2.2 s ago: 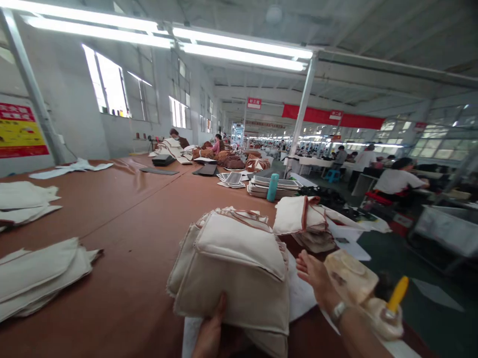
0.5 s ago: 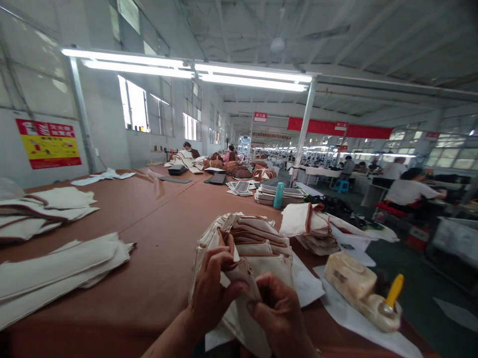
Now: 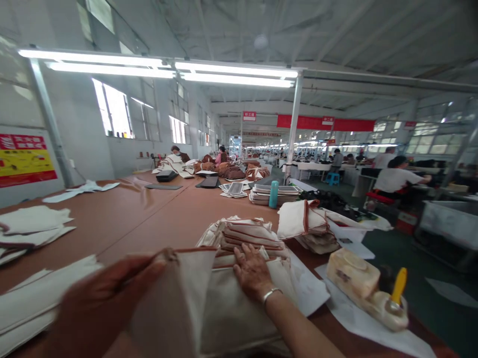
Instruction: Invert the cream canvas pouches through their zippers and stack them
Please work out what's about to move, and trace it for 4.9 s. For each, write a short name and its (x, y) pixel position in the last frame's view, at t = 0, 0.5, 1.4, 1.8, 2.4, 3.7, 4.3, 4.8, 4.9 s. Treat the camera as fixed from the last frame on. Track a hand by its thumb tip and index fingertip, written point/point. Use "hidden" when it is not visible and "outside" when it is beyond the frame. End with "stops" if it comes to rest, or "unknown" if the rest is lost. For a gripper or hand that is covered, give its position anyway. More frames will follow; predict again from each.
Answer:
right hand: (236, 264)/(234, 248) (250, 287)/(236, 273) outside (287, 354)/outside (293, 356)/outside outside outside outside outside

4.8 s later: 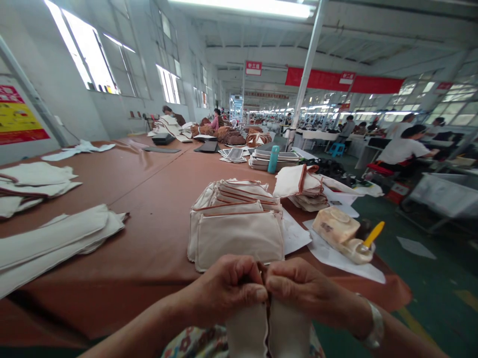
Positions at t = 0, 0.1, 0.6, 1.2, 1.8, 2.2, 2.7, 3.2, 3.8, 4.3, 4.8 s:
cream canvas pouch with brown trim: (267, 324) (267, 327) (268, 333) (267, 333) (276, 334) (269, 338) (256, 350) (255, 340) (255, 328) (268, 309) (265, 306)
left hand: (271, 298)/(256, 300) (270, 315)/(255, 303) (263, 302)/(258, 304) (269, 293)/(255, 306) (274, 297)/(260, 313) (282, 309)/(258, 315) (249, 338)/(236, 327) (242, 321)/(239, 299) (270, 296)/(261, 299) (267, 280)/(260, 286) (266, 272)/(257, 282)
right hand: (271, 281)/(283, 303) (270, 289)/(283, 305) (274, 297)/(287, 311) (279, 273)/(285, 303) (281, 295)/(290, 306) (291, 281)/(278, 291) (296, 305)/(290, 290) (281, 308)/(287, 312) (271, 281)/(273, 293) (265, 277)/(272, 283) (267, 273)/(273, 282)

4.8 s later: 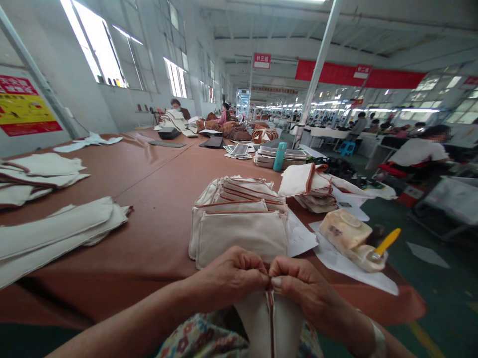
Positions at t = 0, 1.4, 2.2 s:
cream canvas pouch with brown trim: (270, 323) (270, 349) (284, 352)
left hand: (271, 284)/(261, 293) (281, 303)/(266, 311) (288, 317)/(270, 324)
right hand: (272, 284)/(278, 294) (287, 310)/(274, 306) (288, 307)/(295, 325)

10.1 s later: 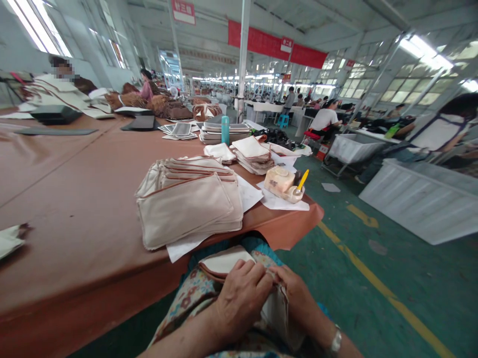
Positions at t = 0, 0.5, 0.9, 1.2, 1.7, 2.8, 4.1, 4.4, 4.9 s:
cream canvas pouch with brown trim: (258, 283) (255, 274) (218, 268) (218, 258) (223, 242) (227, 244) (232, 255) (229, 259) (236, 264)
left hand: (267, 289)/(270, 287) (255, 227)/(254, 236) (237, 230)/(233, 238) (222, 217)/(221, 230) (225, 217)/(226, 228) (229, 225)/(223, 232) (235, 231)/(239, 239) (238, 234)/(232, 243) (230, 244)/(235, 246)
right hand: (272, 283)/(263, 275) (268, 240)/(261, 219) (235, 242)/(232, 243) (239, 232)/(234, 233) (234, 215)/(237, 228) (230, 212)/(235, 227) (239, 235)/(233, 238) (248, 243)/(241, 240) (241, 237)/(250, 247)

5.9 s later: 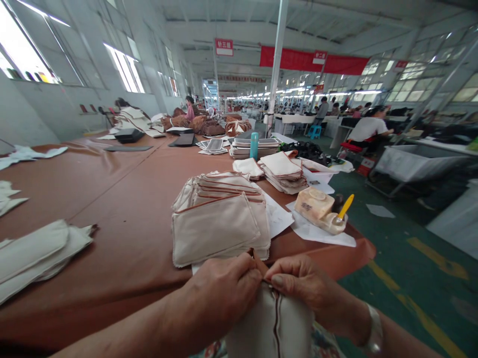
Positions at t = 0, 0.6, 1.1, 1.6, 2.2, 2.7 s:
cream canvas pouch with brown trim: (272, 320) (275, 327) (272, 333) (269, 330) (298, 309) hidden
left hand: (253, 286)/(256, 290) (254, 292)/(259, 296) (262, 282)/(266, 294) (276, 298)/(250, 311) unknown
right hand: (271, 281)/(267, 291) (272, 295)/(268, 303) (277, 301)/(278, 309) (278, 293)/(277, 299) (298, 286)/(299, 298) unknown

